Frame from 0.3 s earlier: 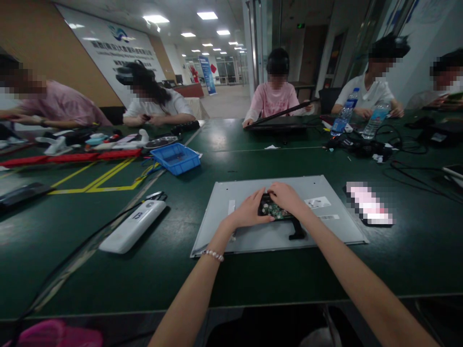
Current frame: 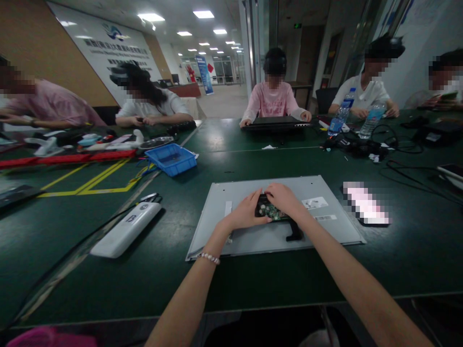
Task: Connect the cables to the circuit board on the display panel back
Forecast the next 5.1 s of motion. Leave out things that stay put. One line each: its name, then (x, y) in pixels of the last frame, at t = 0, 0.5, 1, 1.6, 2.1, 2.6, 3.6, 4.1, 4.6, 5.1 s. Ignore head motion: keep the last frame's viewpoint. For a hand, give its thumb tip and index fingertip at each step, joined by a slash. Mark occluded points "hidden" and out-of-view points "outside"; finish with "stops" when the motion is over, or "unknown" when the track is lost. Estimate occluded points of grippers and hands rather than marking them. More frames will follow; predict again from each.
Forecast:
short white tape piece: hidden hidden hidden hidden hidden hidden (314, 201) (314, 201) (310, 202) (299, 208)
small white tape piece: hidden hidden hidden (303, 189) (303, 188) (297, 187) (286, 190) (280, 191) stops
left hand: (271, 221)/(264, 189) (271, 220)/(263, 189) (270, 220)/(263, 188) (251, 199)/(244, 179) (232, 202)/(239, 198) (231, 203)/(234, 204) (271, 213)/(273, 200) (274, 214)/(276, 197) (278, 216)/(280, 198) (293, 219)/(298, 209)
right hand: (269, 193)/(267, 196) (270, 193)/(267, 195) (298, 184)/(293, 184) (306, 194)/(302, 189) (305, 189)/(301, 189) (296, 187)/(292, 187) (280, 193)/(277, 194) (317, 197)/(313, 191) (315, 202)/(312, 201) (301, 207)/(299, 207)

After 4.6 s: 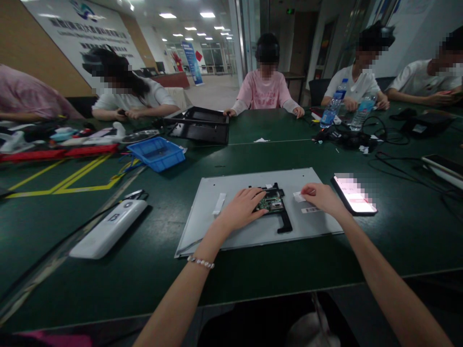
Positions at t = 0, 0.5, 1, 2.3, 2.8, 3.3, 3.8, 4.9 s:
long white tape strip: (219, 203) (219, 203) (219, 203) (229, 208) (231, 214) (231, 216) (232, 215) hidden
short white tape piece: (299, 196) (288, 203) (286, 204) (288, 206) (288, 206) (288, 206) (288, 206) hidden
left hand: (268, 211)/(269, 193) (282, 214)/(288, 204) (281, 214)/(289, 205) (225, 198)/(226, 200) (228, 207)/(232, 197) (234, 219)/(236, 210) (237, 226)/(236, 206) (219, 210)/(226, 207)
right hand: (305, 196)/(302, 195) (291, 201)/(289, 202) (293, 204)/(290, 204) (294, 193)/(287, 191) (239, 228)/(235, 227) (232, 273)/(230, 238) (261, 235)/(253, 227) (313, 195)/(306, 193)

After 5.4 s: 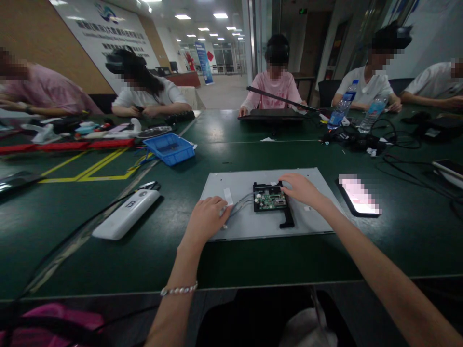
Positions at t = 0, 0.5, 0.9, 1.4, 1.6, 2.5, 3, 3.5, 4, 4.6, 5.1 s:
short white tape piece: (290, 201) (290, 201) (290, 201) (290, 201) (290, 201) (290, 201) (290, 201) (290, 201) (305, 193) (290, 199) (287, 198)
small white tape piece: (274, 183) (280, 177) (297, 184) (297, 183) (296, 183) (275, 182) (262, 181) (262, 182) hidden hidden hidden
left hand: (230, 207)/(229, 209) (228, 206)/(228, 208) (231, 204)/(234, 203) (270, 191)/(269, 172) (269, 203)/(266, 178) (266, 209)/(262, 177) (266, 209)/(260, 176) (266, 209)/(260, 177) (266, 209)/(262, 177) (282, 211)/(288, 194) (285, 212)/(289, 203)
right hand: (282, 188)/(279, 183) (280, 178)/(277, 177) (304, 184)/(297, 183) (300, 188)/(295, 183) (299, 185)/(295, 184) (263, 184)/(262, 186) (265, 183)/(262, 182) (308, 191)/(305, 185) (312, 195)/(309, 195) (294, 198)/(290, 198) (291, 199)/(286, 198)

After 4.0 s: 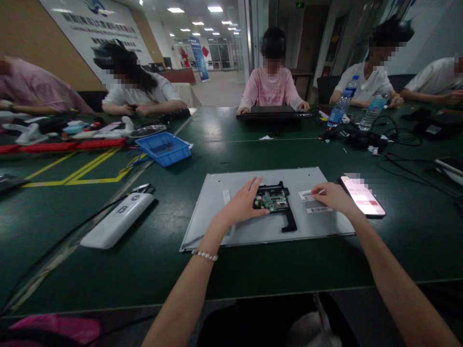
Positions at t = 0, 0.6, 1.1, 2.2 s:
short white tape piece: (308, 196) (293, 202) stops
left hand: (268, 212)/(263, 178) (285, 214)/(291, 197) (288, 216)/(292, 205) (230, 185)/(232, 178)
right hand: (315, 196)/(312, 196) (297, 201)/(292, 200) (294, 201)/(289, 201) (300, 197)/(295, 197)

